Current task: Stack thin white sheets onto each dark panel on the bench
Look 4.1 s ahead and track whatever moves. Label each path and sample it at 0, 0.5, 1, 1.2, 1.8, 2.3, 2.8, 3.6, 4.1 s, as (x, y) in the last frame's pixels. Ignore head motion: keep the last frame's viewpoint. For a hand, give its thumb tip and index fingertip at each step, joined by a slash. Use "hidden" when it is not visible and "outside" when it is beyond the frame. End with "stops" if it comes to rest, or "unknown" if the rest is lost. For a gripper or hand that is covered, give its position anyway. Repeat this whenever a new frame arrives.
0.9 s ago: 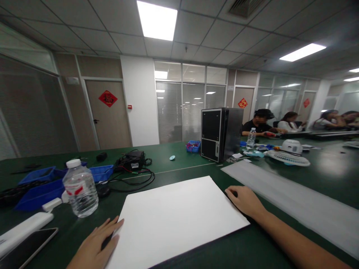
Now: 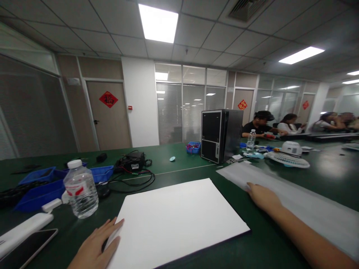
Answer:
translucent white sheet: (289, 200) (247, 194) (206, 205) (196, 208) (183, 215) (181, 217) (178, 224) stops
translucent white sheet: hidden (289, 200) (289, 200) (289, 200) (289, 200) (289, 200) (285, 201) (284, 204) (284, 205)
right hand: (248, 190)/(248, 187) (229, 191)/(221, 183) (219, 202)/(214, 198) (222, 200)/(218, 200) (219, 200)/(217, 200) (217, 201)/(214, 199) (244, 190)/(244, 187) (240, 192)/(240, 188) (239, 192)/(241, 189)

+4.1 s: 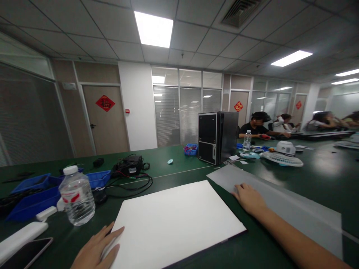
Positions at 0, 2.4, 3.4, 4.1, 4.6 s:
translucent white sheet: (276, 203) (204, 213) (174, 223) (174, 224) (177, 213)
right hand: (235, 192)/(237, 189) (208, 225)/(199, 215) (212, 208)/(212, 204) (218, 200)/(216, 194) (228, 196)/(223, 176)

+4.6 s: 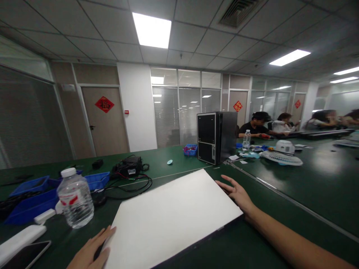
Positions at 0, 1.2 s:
right hand: (226, 196)/(221, 176) (231, 185)/(226, 188)

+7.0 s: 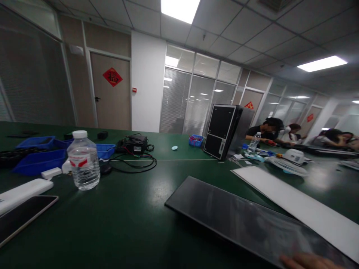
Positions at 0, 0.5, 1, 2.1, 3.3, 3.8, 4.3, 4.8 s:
dark flat panel: hidden (218, 223) (203, 216) stops
translucent white sheet: (294, 202) (294, 202) (304, 203) (236, 200) (190, 214) (197, 216) (192, 215) (192, 215)
translucent white sheet: hidden hidden hidden (317, 207) (317, 207) (317, 207) (319, 211) (261, 198)

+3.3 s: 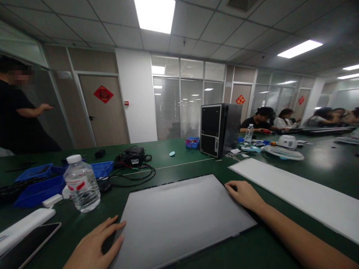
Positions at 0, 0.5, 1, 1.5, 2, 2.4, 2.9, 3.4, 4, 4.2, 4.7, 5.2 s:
translucent white sheet: (181, 217) (179, 218) (173, 219) (173, 219) (173, 219) hidden hidden hidden hidden hidden hidden hidden
translucent white sheet: (296, 191) (296, 191) (299, 193) (238, 192) (202, 201) (185, 211) (179, 214) (173, 218) (173, 218) (173, 218) (173, 218) hidden
opaque white sheet: hidden hidden hidden (297, 190) (297, 190) (297, 190) (297, 190) (300, 193) (269, 194) (229, 191) (210, 198) (180, 217)
left hand: (121, 234)/(124, 223) (116, 231)/(119, 221) (120, 237)/(124, 222) (118, 236)/(122, 221) (119, 235)/(123, 221) (117, 237)/(122, 223) (118, 236)/(124, 221) (112, 235)/(121, 222) (114, 235)/(120, 221) stops
right hand: (227, 186)/(224, 187) (227, 186)/(223, 183) (256, 182)/(251, 181) (220, 199)/(214, 197) (225, 191)/(223, 192) (217, 205)/(211, 201) (211, 216)/(202, 203) (250, 182)/(253, 179) (228, 187)/(227, 188) (212, 208)/(211, 208) (225, 189)/(224, 189) (217, 194)/(215, 192)

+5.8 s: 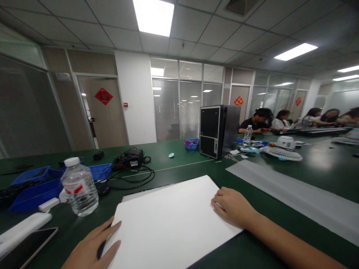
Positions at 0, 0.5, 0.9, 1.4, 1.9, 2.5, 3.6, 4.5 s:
opaque white sheet: (173, 224) (175, 217) (177, 220) (176, 220) (176, 220) (176, 220) hidden hidden
translucent white sheet: (294, 194) (294, 194) (294, 194) (299, 200) (246, 193) (203, 206) (183, 214) (180, 214)
left hand: (115, 239)/(118, 224) (115, 239)/(118, 224) (113, 240)/(118, 225) (116, 241)/(120, 226) (115, 241)/(120, 227) (116, 243)/(122, 223) (114, 237)/(120, 223) (107, 236)/(112, 223)
right hand: (213, 203)/(214, 206) (215, 201)/(218, 207) (218, 195)/(213, 193) (251, 184)/(250, 181) (225, 190)/(223, 189) (230, 190)/(229, 187) (212, 210)/(208, 209) (227, 181)/(220, 179)

